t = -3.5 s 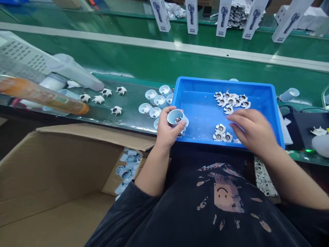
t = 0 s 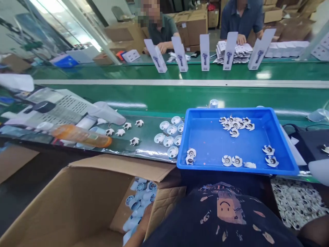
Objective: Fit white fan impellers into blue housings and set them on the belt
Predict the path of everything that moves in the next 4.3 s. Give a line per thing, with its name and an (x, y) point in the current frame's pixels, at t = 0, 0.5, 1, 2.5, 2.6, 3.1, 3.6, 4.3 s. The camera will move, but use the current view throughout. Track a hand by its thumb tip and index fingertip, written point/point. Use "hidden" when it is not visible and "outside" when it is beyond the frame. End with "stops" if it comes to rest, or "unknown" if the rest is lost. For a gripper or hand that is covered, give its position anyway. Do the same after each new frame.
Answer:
light blue fan housing: hidden (98, 195) (226, 146) (182, 155) (178, 151) (174, 153) (184, 155) (198, 161)
white fan impeller: hidden hidden hidden (241, 125) (236, 124) (215, 147) (214, 147) (212, 149)
white cylindrical dispenser with green and black top: (320, 172) (320, 172) outside outside outside outside outside hidden

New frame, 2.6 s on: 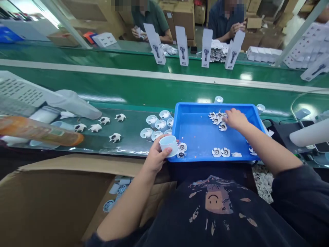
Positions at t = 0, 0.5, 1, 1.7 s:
light blue fan housing: (169, 145) (164, 147) (176, 147) (190, 154)
white fan impeller: (225, 118) (205, 140) (205, 140) (203, 142)
left hand: (174, 150)/(169, 138) (169, 153)/(164, 138) (182, 157)/(179, 136) (196, 165)/(193, 145)
right hand: (225, 120)/(227, 114) (212, 143)/(210, 140) (207, 142)/(205, 140) (206, 139)/(205, 139)

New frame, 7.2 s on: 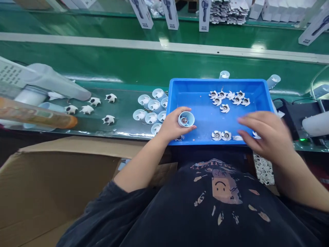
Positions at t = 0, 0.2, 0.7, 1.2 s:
white fan impeller: (226, 136) (226, 135) (222, 116) (212, 119)
right hand: (230, 133)/(228, 121) (228, 135)/(225, 130) (228, 118)/(224, 116) (214, 121)/(212, 117)

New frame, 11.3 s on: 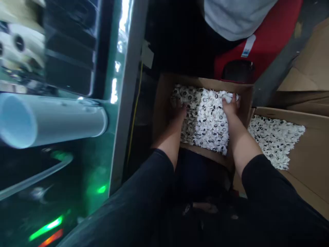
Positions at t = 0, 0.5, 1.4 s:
handful of white fan impellers: hidden (206, 116) (206, 127)
left hand: (185, 103)/(178, 97) (203, 115)/(196, 110) (202, 118)/(207, 127)
right hand: (222, 99)/(234, 94) (208, 120)/(215, 107) (203, 134)/(214, 120)

